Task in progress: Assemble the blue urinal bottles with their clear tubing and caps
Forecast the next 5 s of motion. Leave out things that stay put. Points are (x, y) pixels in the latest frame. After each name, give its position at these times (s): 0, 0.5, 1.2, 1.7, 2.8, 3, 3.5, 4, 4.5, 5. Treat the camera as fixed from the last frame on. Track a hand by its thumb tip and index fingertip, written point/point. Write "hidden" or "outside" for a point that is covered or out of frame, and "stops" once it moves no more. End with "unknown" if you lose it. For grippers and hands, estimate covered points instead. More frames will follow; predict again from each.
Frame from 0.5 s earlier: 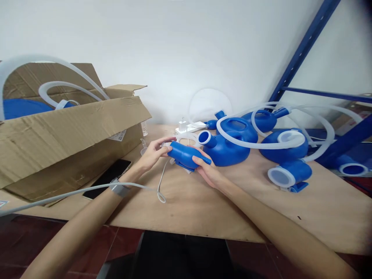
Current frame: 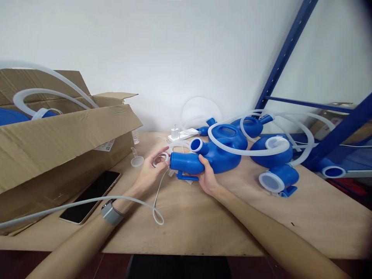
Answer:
small blue urinal cup with handle: (187, 164) (192, 161) (192, 163) (192, 164) (195, 159) (202, 157) (191, 164) (192, 163) (197, 166) (195, 167)
coiled clear tube with cap: (173, 150) (176, 146) (171, 150) (171, 150) (166, 154) (163, 154) (168, 155) (162, 152) (161, 158) (161, 158)
left hand: (170, 159)/(169, 147) (181, 156)/(180, 147) (181, 169)/(179, 150) (181, 174)/(182, 148) (172, 172)/(176, 157) (163, 162)/(164, 147) (176, 171)/(178, 153) (178, 175)/(179, 156) (179, 176)/(187, 163) (186, 182)/(189, 159)
right hand: (197, 153)/(192, 152) (202, 152)/(196, 156) (201, 151)/(194, 157) (202, 155)/(198, 155) (206, 151)/(202, 149) (213, 149)/(207, 149) (199, 154)/(199, 153) (201, 150)/(193, 156) (202, 152)/(195, 162) (200, 152)/(189, 164)

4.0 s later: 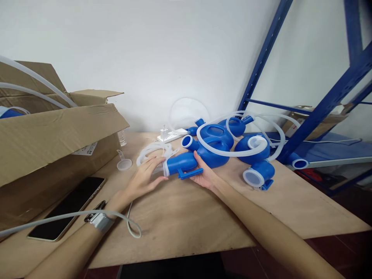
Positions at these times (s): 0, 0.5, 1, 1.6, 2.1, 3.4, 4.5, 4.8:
small blue urinal cup with handle: (181, 164) (186, 167) (184, 167) (178, 176) (179, 179) stops
left hand: (168, 177)/(168, 158) (169, 177)/(176, 164) (176, 183)/(179, 160) (171, 173)/(175, 162) (171, 172)/(178, 169) (172, 173)/(175, 172) (171, 172)/(176, 174) (172, 170)/(178, 172)
right hand: (190, 150)/(182, 156) (191, 152)/(184, 162) (189, 152)/(179, 164) (183, 166)/(187, 161) (175, 174)/(176, 172) (176, 176)/(180, 174) (176, 176)/(182, 178) (176, 172)/(184, 177)

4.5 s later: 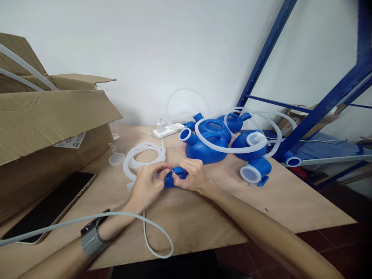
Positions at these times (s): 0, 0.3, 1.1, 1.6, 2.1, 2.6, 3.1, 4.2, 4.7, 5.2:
small blue urinal cup with handle: (174, 177) (174, 177) (177, 156) (181, 158) (190, 157) (197, 146) (192, 146) (193, 141) (188, 152) (189, 151)
coiled clear tube with cap: (144, 157) (144, 157) (145, 151) (148, 152) (151, 153) (156, 149) (147, 143) (150, 141) (147, 132) (145, 132)
left hand: (168, 168)/(173, 170) (169, 166)/(175, 168) (166, 164)/(158, 147) (159, 156)/(159, 149) (120, 143)/(123, 139) (147, 155)/(151, 140) (173, 161)/(173, 152) (178, 125)/(174, 121) (183, 135)/(172, 117) (175, 125)/(172, 131)
right hand: (173, 172)/(179, 174) (173, 168)/(181, 173) (182, 157)/(183, 143) (181, 159)/(181, 147) (190, 155)/(186, 146) (202, 141)/(193, 138) (200, 140)/(192, 138) (200, 140)/(187, 139) (190, 158)/(190, 135) unknown

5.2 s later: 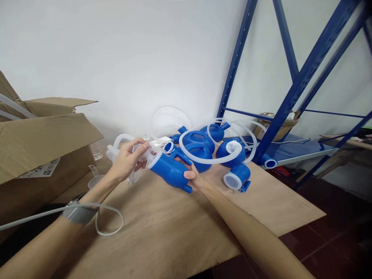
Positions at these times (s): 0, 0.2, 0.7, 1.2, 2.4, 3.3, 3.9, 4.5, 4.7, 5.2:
small blue urinal cup with handle: (167, 167) (168, 166) (174, 173) (180, 181) (160, 183) stops
coiled clear tube with cap: (125, 153) (127, 155) (132, 155) (133, 156) (137, 149) stops
large blue urinal jug: (196, 158) (196, 158) (196, 158) (196, 158) (191, 161) (187, 162) stops
left hand: (154, 143)/(153, 148) (158, 143)/(156, 142) (152, 144)/(148, 142) (138, 129)/(135, 136) (175, 151)/(169, 146) (173, 157)/(171, 140) (174, 165)/(169, 142) (164, 160)/(172, 143) stops

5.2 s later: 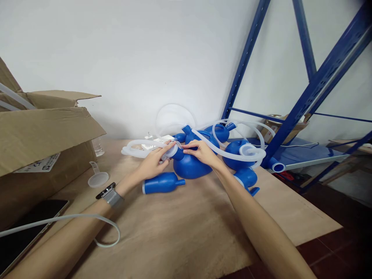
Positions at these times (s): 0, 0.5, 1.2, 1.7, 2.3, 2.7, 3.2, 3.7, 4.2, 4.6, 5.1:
small blue urinal cup with handle: (162, 183) (162, 183) (162, 183) (162, 183) (162, 183) (162, 183) (162, 183) (160, 184) (160, 186) (184, 194) (199, 198)
coiled clear tube with cap: (141, 149) (140, 149) (140, 148) (140, 148) (140, 149) (139, 149) (132, 150) (148, 157) (136, 160) (121, 162) (115, 161)
left hand: (168, 160)/(176, 142) (169, 159)/(176, 141) (169, 159)/(176, 141) (166, 161)/(176, 141) (168, 161)/(176, 141) (166, 161)/(175, 142) (161, 156)/(171, 140) (156, 162)/(166, 136) (115, 129)/(133, 141) (155, 179)/(158, 185) (160, 194)/(172, 182)
right hand: (182, 151)/(177, 146) (182, 150)/(178, 147) (180, 152)/(179, 149) (182, 150)/(180, 147) (181, 151)/(180, 149) (179, 151)/(180, 150) (181, 150)/(176, 140) (163, 197)/(162, 173) (167, 199)/(166, 170) (188, 176)/(171, 167) (183, 187)/(176, 188)

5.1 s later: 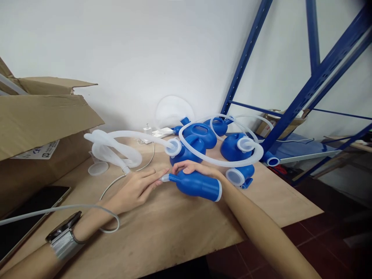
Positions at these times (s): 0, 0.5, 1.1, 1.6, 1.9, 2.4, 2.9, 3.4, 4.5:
small blue urinal cup with handle: (196, 185) (194, 192) (191, 194) (180, 168) (178, 169) (176, 171) (178, 168) (183, 159) (186, 155)
coiled clear tube with cap: (115, 149) (117, 149) (113, 153) (120, 152) (121, 151) (114, 149) (121, 150) (126, 148) (129, 146)
left hand: (159, 181)/(170, 170) (160, 188)/(164, 188) (166, 192)/(164, 189) (152, 171)/(152, 177) (151, 171)/(146, 179) (154, 174)/(147, 181) (156, 169)/(154, 171) (130, 171)/(129, 163) (132, 169)/(135, 165)
right hand: (181, 175)/(173, 176) (169, 181)/(171, 182) (164, 183)/(169, 181) (200, 167)/(173, 156) (188, 164)/(175, 157) (187, 164)/(174, 161) (205, 164)/(176, 148) (198, 155)/(188, 147) (202, 150)/(192, 142)

